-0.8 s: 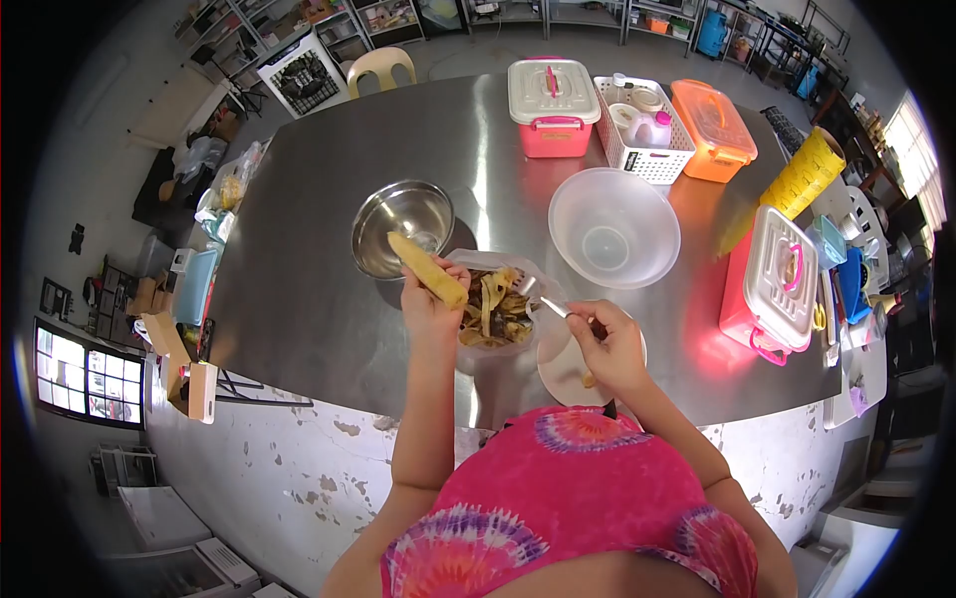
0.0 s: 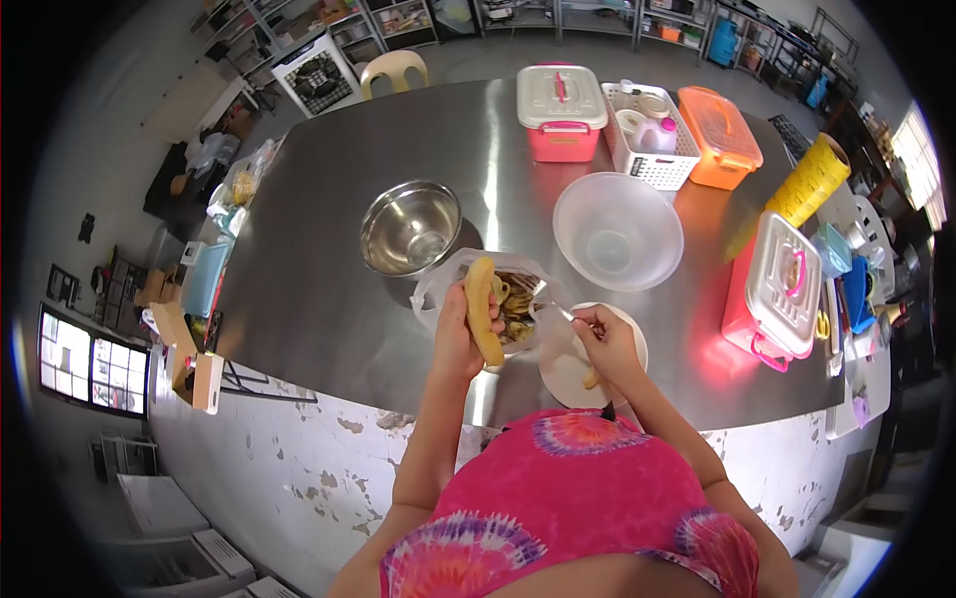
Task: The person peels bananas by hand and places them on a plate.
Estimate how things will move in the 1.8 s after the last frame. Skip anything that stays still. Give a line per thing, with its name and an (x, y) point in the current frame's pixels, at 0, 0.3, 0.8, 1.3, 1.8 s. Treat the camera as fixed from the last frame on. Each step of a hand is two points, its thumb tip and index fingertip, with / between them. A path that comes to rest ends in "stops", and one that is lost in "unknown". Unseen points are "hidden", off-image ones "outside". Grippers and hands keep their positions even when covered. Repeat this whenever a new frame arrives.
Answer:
peeled banana: (480, 311) (552, 326) (585, 349) (587, 338) (592, 335)
metal fork: (565, 312) (627, 322) (654, 373) (650, 382) (641, 338)
left hand: (451, 285)/(481, 284) (539, 300)/(552, 298) (585, 342)/(574, 326) (597, 361)/(581, 329) (606, 366)/(597, 335)
right hand: (578, 325)/(577, 317) (641, 346)/(642, 337) (664, 394)/(664, 382) (666, 397)/(663, 390) (655, 349)/(654, 346)

